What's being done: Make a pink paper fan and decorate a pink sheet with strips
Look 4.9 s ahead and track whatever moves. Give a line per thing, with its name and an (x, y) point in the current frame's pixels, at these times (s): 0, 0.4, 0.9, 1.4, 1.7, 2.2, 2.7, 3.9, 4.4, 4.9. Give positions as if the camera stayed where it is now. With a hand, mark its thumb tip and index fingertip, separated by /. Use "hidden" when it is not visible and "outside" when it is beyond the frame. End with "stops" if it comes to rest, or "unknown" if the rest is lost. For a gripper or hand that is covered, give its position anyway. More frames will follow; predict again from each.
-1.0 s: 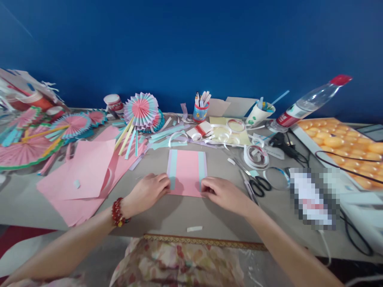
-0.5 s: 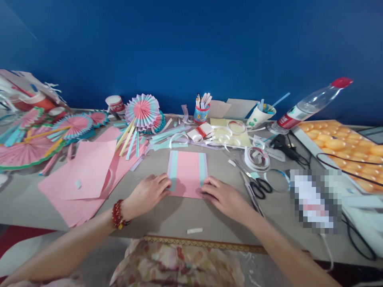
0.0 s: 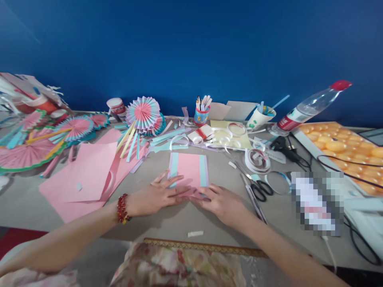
left hand: (165, 196)/(190, 198) (166, 218)/(181, 198) (157, 225)/(171, 200) (158, 219)/(171, 200) (155, 211)/(166, 199) (176, 194)/(184, 195) (182, 195)/(189, 189) (172, 192)/(172, 195) (172, 187)/(172, 192) (172, 188)/(169, 193)
right hand: (207, 202)/(191, 199) (215, 205)/(200, 199) (227, 209)/(208, 201) (206, 193)/(213, 190) (204, 199)/(200, 198) (187, 220)/(177, 205) (201, 211)/(196, 202) (203, 197)/(202, 200) (202, 192)/(201, 194) (203, 192)/(201, 194)

